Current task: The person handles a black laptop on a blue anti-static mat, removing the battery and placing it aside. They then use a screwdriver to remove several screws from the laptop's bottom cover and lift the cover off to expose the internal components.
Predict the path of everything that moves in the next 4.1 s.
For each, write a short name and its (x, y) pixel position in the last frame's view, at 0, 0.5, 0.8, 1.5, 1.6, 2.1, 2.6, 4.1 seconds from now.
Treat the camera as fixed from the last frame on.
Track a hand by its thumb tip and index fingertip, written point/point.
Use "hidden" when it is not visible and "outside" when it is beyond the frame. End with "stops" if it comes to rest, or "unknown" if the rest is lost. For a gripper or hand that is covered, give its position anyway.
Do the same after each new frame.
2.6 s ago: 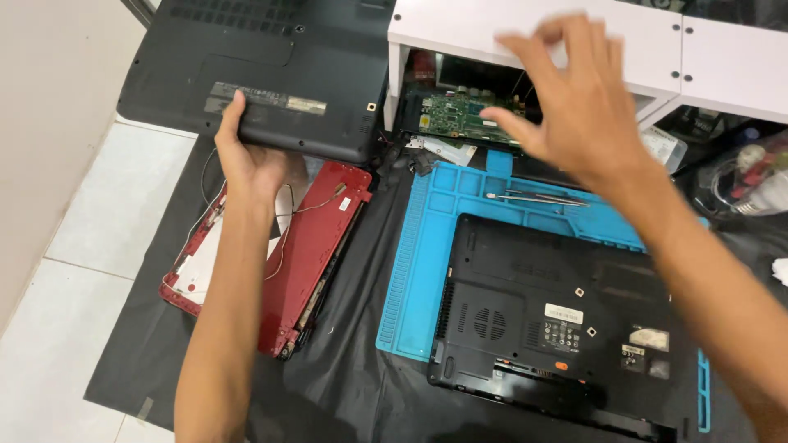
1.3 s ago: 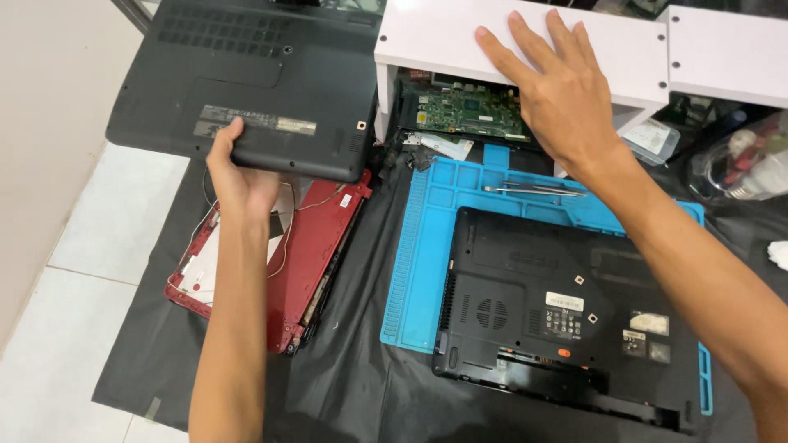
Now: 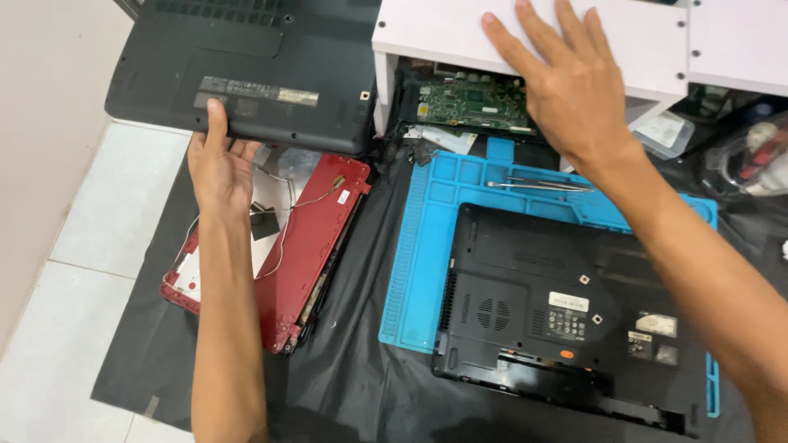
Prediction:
black laptop with long worn label: (249, 62) (353, 127) stops
white wooden shelf: (529, 37) (499, 50) stops
white wooden shelf: (741, 47) (741, 47) (741, 47) outside outside outside outside outside
left hand: (209, 106)/(230, 107) (325, 152)/(331, 176) (608, 168)/(587, 139) (661, 102)/(709, 6) (661, 103)/(716, 5) (658, 113)/(740, 3) (657, 130)/(738, 5) (492, 284)/(482, 259)
right hand: (541, 68)/(493, 25) (718, 102)/outside outside outside outside outside outside (670, 358)/(708, 347)

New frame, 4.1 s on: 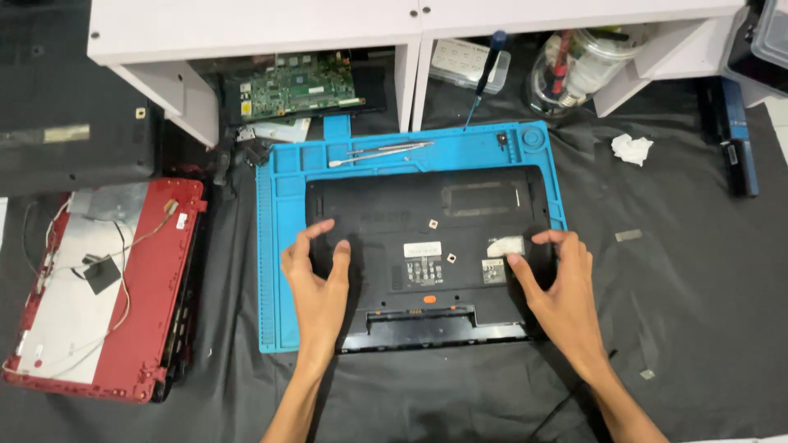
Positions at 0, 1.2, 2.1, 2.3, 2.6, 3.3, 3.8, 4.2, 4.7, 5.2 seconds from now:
tiny black screw: hidden hidden hidden hidden hidden (567, 200) (575, 218) hidden hidden hidden
left hand: (343, 245)/(328, 224) (412, 222)/(409, 184) stops
right hand: (513, 259)/(541, 240) (514, 145)/(507, 139) (493, 154)/(491, 148) (514, 136)/(510, 136) (564, 150)/(551, 162) (589, 183)/(562, 205) (598, 198)/(568, 227) (507, 169)/(504, 175) (456, 208)/(452, 205) (463, 212)/(456, 207)

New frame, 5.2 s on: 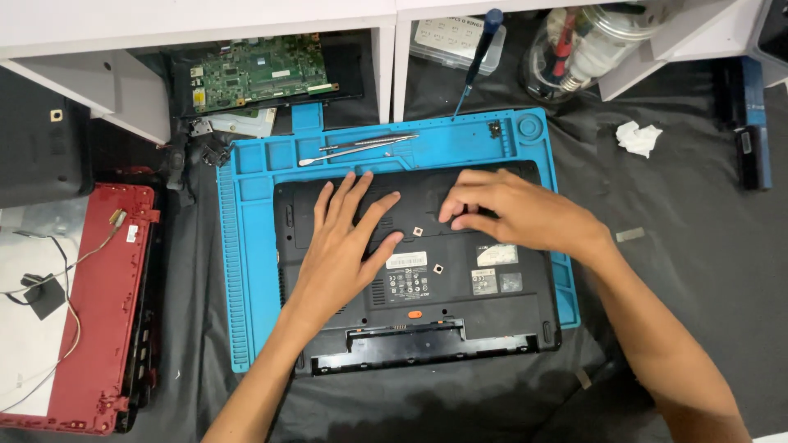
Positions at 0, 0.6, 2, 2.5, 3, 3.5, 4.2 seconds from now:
black screwdriver with blue cap: (475, 62) (475, 62) (478, 58) (470, 72) (533, 160) (471, 204) (458, 205)
left hand: (400, 239)/(395, 195) (401, 239)/(396, 195) (401, 238)/(396, 196) (399, 236)/(394, 195) (375, 220)/(388, 196) (352, 213)/(380, 192) (356, 209)/(378, 190)
right hand: (457, 224)/(449, 216) (438, 247)/(450, 230) (466, 68)/(476, 32) (460, 69)/(471, 54) (544, 155)/(622, 119) (482, 201)/(526, 180) (465, 205)/(515, 177)

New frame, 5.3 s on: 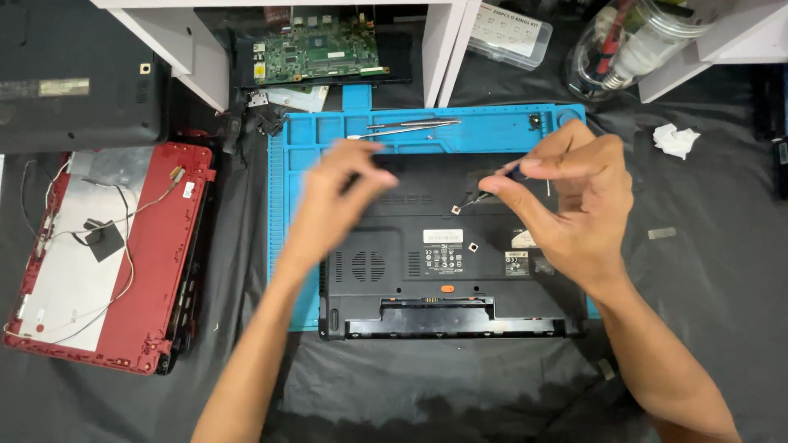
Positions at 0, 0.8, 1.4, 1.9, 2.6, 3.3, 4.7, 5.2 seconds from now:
black screwdriver with blue cap: (495, 185) (492, 191) (503, 189) (492, 186) (496, 188) (488, 185) (618, 198) (624, 198)
left hand: (387, 179)/(379, 177) (442, 217)/(456, 205) (445, 218)/(459, 206) (445, 220)/(457, 207) (445, 219)/(458, 207) (452, 220)/(450, 210) (577, 154)/(576, 145) (575, 140)/(578, 136)
right hand: (491, 188)/(541, 166) (486, 209)/(525, 178) (492, 208)/(531, 180) (497, 206)/(527, 174) (493, 208)/(525, 176) (496, 194)/(523, 158) (657, 173)/(671, 149) (665, 172)/(677, 149)

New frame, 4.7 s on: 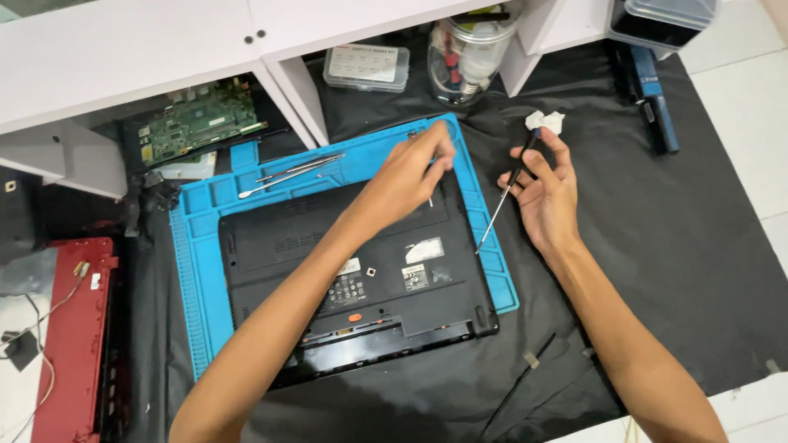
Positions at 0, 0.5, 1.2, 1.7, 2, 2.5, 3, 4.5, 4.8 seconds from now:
black screwdriver with blue cap: (510, 185) (515, 183) (439, 188) (427, 188) (403, 200) (383, 215) (346, 208) (329, 220) (323, 211)
left hand: (445, 157)/(440, 150) (451, 142)/(451, 138) (344, 246)/(349, 232) (350, 252)/(344, 244) (338, 247)/(338, 240) (337, 247)/(335, 242) (332, 246)/(339, 222) (334, 245)/(343, 230) (334, 244)/(342, 231)
right hand: (533, 155)/(544, 130) (539, 153)/(548, 129) (466, 175)/(507, 147) (452, 173)/(497, 142) (426, 186)/(467, 160) (400, 206)/(433, 184) (366, 203)/(373, 177) (338, 226)/(351, 194) (334, 217)/(341, 189)

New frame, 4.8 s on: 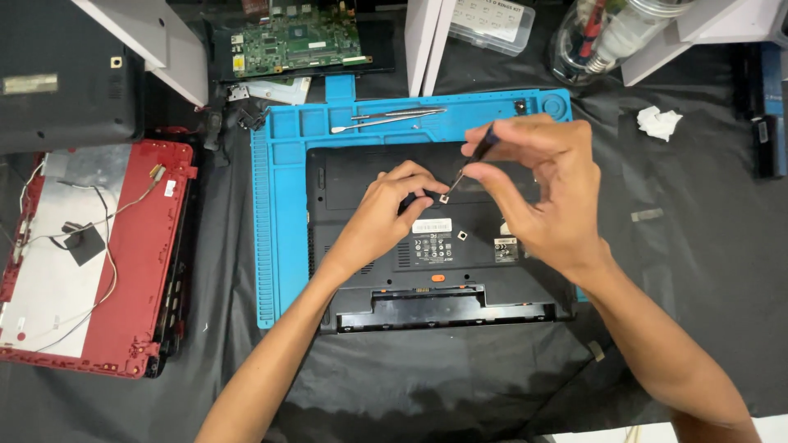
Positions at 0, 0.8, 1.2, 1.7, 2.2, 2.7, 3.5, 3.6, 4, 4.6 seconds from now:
black screwdriver with blue cap: (473, 160) (487, 158) (497, 160) (480, 170) (489, 161) (482, 153) (590, 123) (594, 157) (580, 195) (665, 157)
left hand: (431, 202)/(443, 191) (431, 204)/(445, 190) (433, 204)/(446, 194) (432, 205)/(444, 196) (434, 206)/(446, 191) (433, 205)/(445, 192) (441, 205)/(440, 198) (446, 204)/(443, 197) (511, 118)/(508, 113) (497, 157)/(496, 139)
right hand: (476, 170)/(511, 139) (497, 158)/(543, 130) (498, 162)/(555, 128) (482, 177)/(520, 138) (476, 180)/(511, 140) (483, 171)/(512, 134) (604, 106)/(668, 68) (618, 116)/(665, 88) (598, 152)/(630, 131) (705, 122)/(736, 112)

